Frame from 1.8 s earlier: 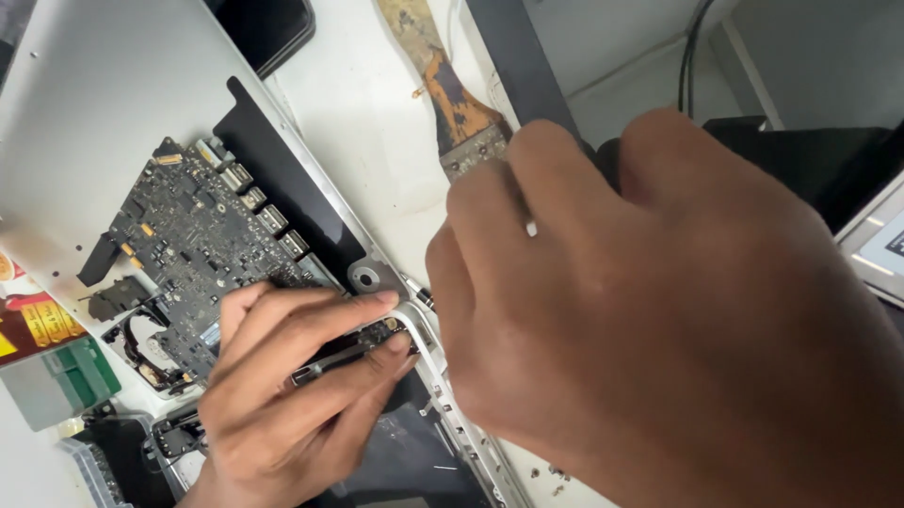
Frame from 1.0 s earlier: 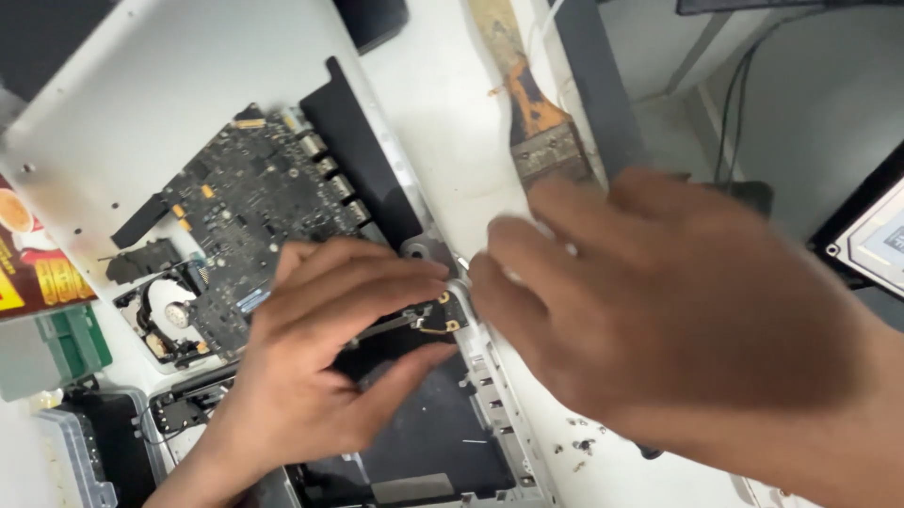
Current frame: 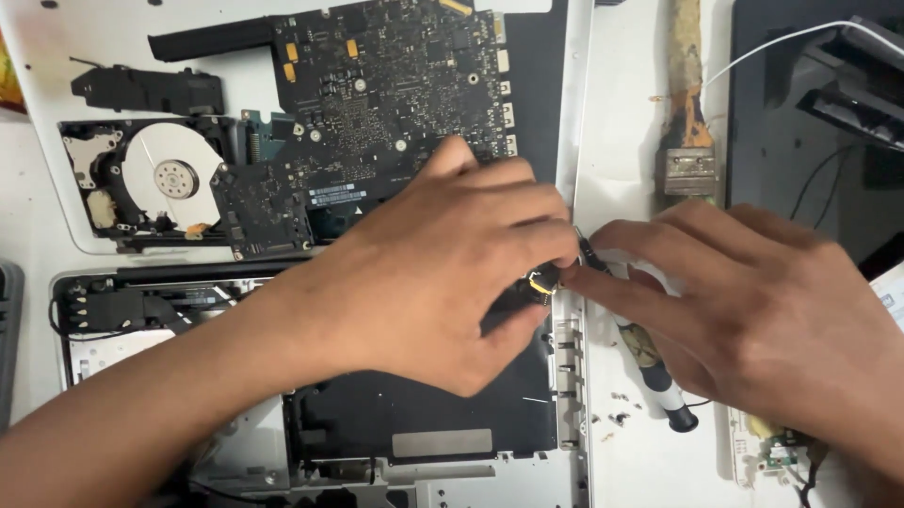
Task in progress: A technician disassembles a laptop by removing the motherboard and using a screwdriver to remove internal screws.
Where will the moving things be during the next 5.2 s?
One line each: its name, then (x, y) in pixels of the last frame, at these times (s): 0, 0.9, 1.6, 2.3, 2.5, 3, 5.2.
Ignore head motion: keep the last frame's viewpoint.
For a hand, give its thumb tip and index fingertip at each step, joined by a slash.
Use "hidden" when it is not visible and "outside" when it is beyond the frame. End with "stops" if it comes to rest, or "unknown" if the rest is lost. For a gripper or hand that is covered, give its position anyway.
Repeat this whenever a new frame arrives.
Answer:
black and white precision screwdriver: (636, 339) (636, 339) (636, 339) (636, 339) (636, 339) (636, 339) outside
left hand: (544, 320)/(565, 263) (557, 278)/(565, 276) (534, 303)/(549, 293) (500, 318)/(540, 298) (493, 311)/(550, 292) (536, 324)/(548, 292) (504, 274)/(521, 303)
right hand: (647, 276)/(577, 274) (632, 286)/(587, 277) (636, 290)/(590, 276) (633, 290)/(586, 276) (633, 284)/(591, 276) (637, 285)/(591, 275) outside

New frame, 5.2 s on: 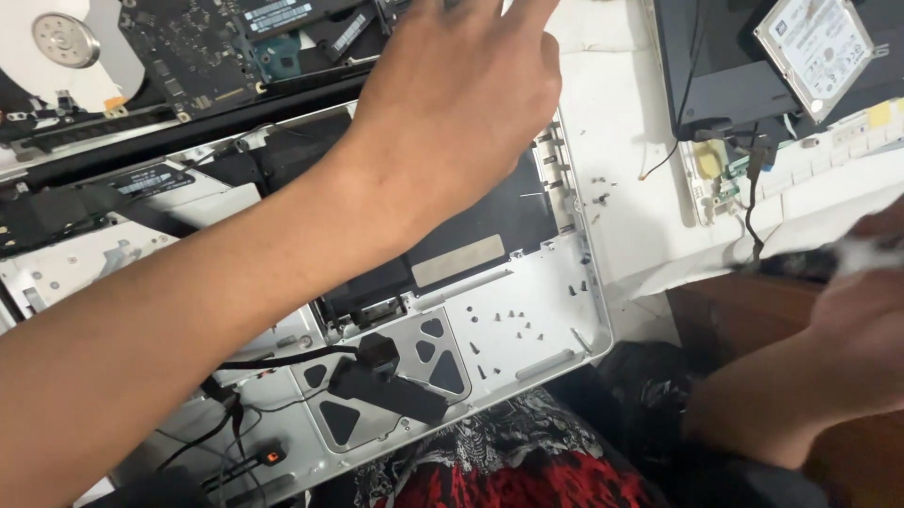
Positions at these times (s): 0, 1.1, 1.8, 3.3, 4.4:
black and white precision screwdriver: (862, 257) (766, 289) (801, 333) (814, 167) (835, 89)
left hand: (471, 69)/(495, 92) (536, 281)/(533, 298) (554, 273)/(539, 295) (527, 179)/(540, 185) (583, 142)/(564, 118)
right hand: (903, 281)/(895, 308) (867, 296)/(810, 274) outside/(848, 329) (843, 176)/(828, 149) outside/(841, 79)

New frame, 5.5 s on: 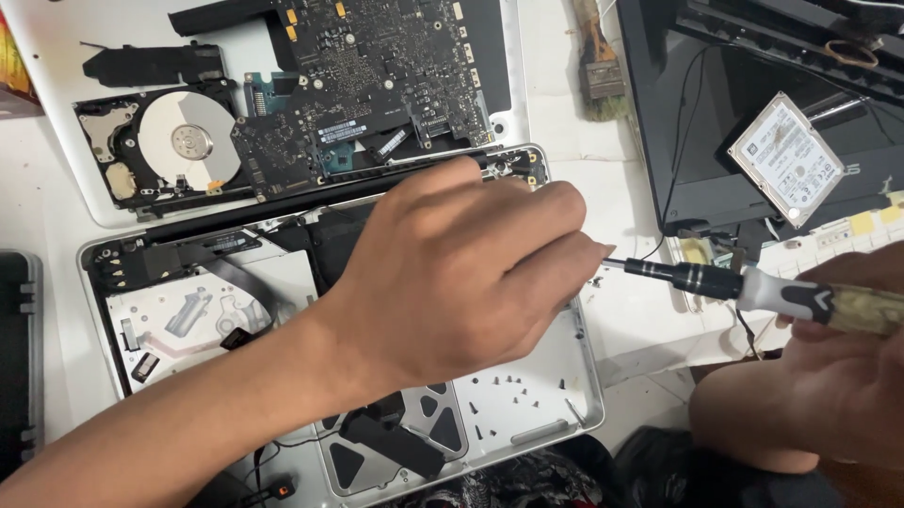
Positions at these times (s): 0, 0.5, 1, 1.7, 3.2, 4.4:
black and white precision screwdriver: (805, 299) (815, 317) (825, 335) (838, 294) (855, 361) (748, 444)
left hand: (557, 211)/(542, 273) (624, 255)/(577, 269) (635, 266)/(603, 282) (611, 258)/(591, 296) (569, 290)/(561, 324) (529, 371)/(503, 384)

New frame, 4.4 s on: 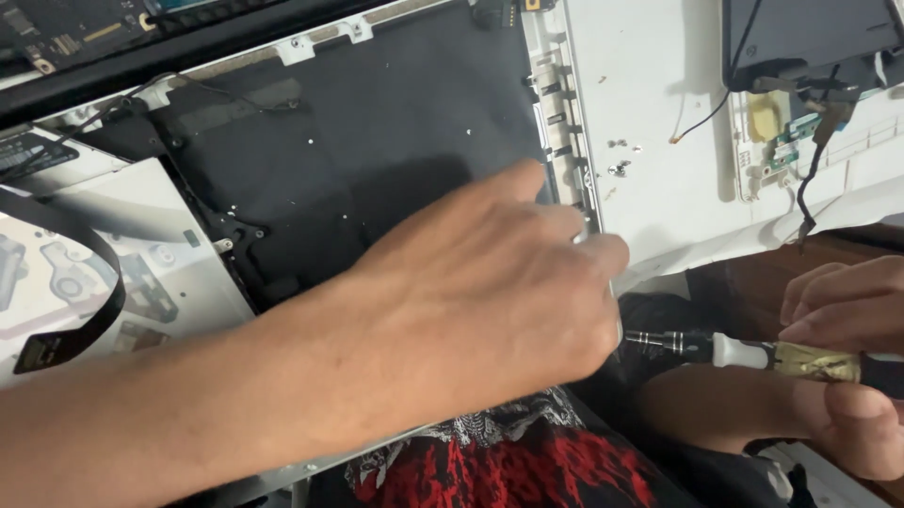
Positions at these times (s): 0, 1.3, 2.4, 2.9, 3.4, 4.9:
black and white precision screwdriver: (798, 361) (794, 363) (793, 367) (791, 366) (818, 361) (855, 357)
left hand: (536, 299)/(503, 323) (590, 340)/(535, 350) (561, 387)/(528, 407) (553, 346)/(529, 393) (526, 331)/(517, 379) (622, 322)/(595, 380)
right hand: (844, 382)/(796, 332) (835, 392)/(881, 356) (824, 390)/(888, 362) (822, 386)/(881, 361) (870, 393)/(819, 363) outside

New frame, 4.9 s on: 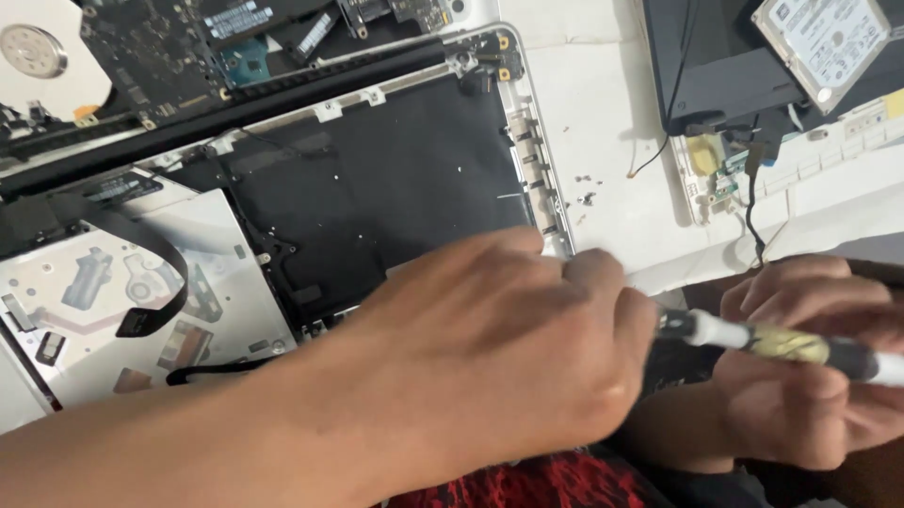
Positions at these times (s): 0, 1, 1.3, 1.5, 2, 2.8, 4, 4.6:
black and white precision screwdriver: (784, 344) (789, 324) (764, 334) (765, 332) (822, 364) (807, 364) (809, 283) (872, 35)
small black circuit board with gold screw holes: (496, 59) (496, 59) (496, 59) (496, 59) (496, 59) (496, 59) (496, 59) (517, 64)
tiny dark screw: hidden hidden hidden hidden hidden (617, 339) (606, 289) (594, 94)
left hand: (584, 313)/(565, 361) (503, 308)/(521, 314) (549, 295)/(534, 309) (529, 296)/(522, 297) (588, 312)/(557, 333) (604, 313)/(555, 337) (518, 284)/(556, 299) (505, 131)/(507, 34)
right hand: (823, 360)/(827, 334) (841, 343)/(828, 325) (798, 347)/(841, 327) (801, 352)/(837, 320) (890, 389)/(813, 338) (861, 378)/(791, 341) (860, 286)/(889, 254) outside

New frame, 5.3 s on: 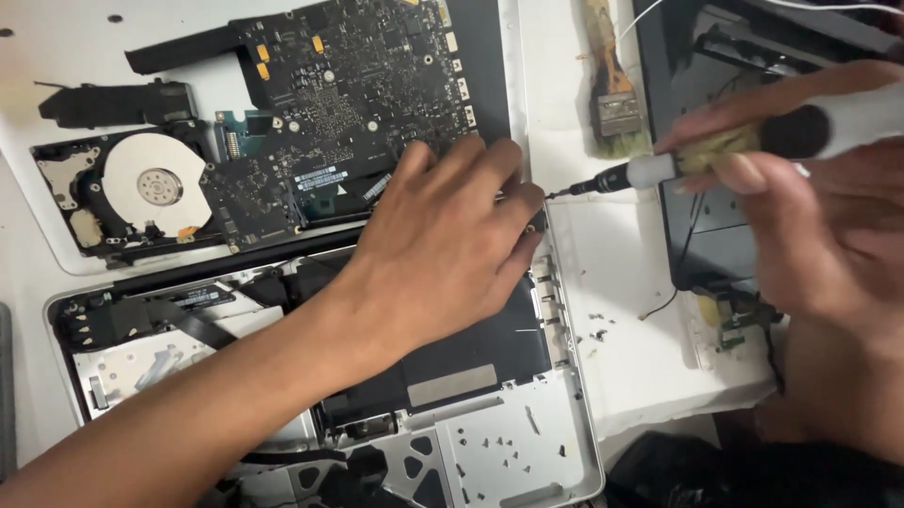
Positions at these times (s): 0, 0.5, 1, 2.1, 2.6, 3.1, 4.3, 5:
black and white precision screwdriver: (734, 147) (728, 175) (703, 194) (683, 188) (673, 197) (671, 224) (644, 202) (619, 166)
left hand: (532, 243)/(520, 200) (523, 249)/(513, 201) (522, 252)/(519, 204) (511, 236)/(506, 221) (504, 226)/(497, 221) (506, 240)/(488, 233) (494, 241)/(491, 237) (504, 241)/(495, 217)
right hand: (747, 157)/(667, 153) (773, 178)/(692, 192) (723, 193)/(687, 180) (713, 184)/(670, 193) (671, 196)/(676, 165) (663, 246)/(674, 214) (627, 218)/(654, 113) (581, 201)/(698, 88)

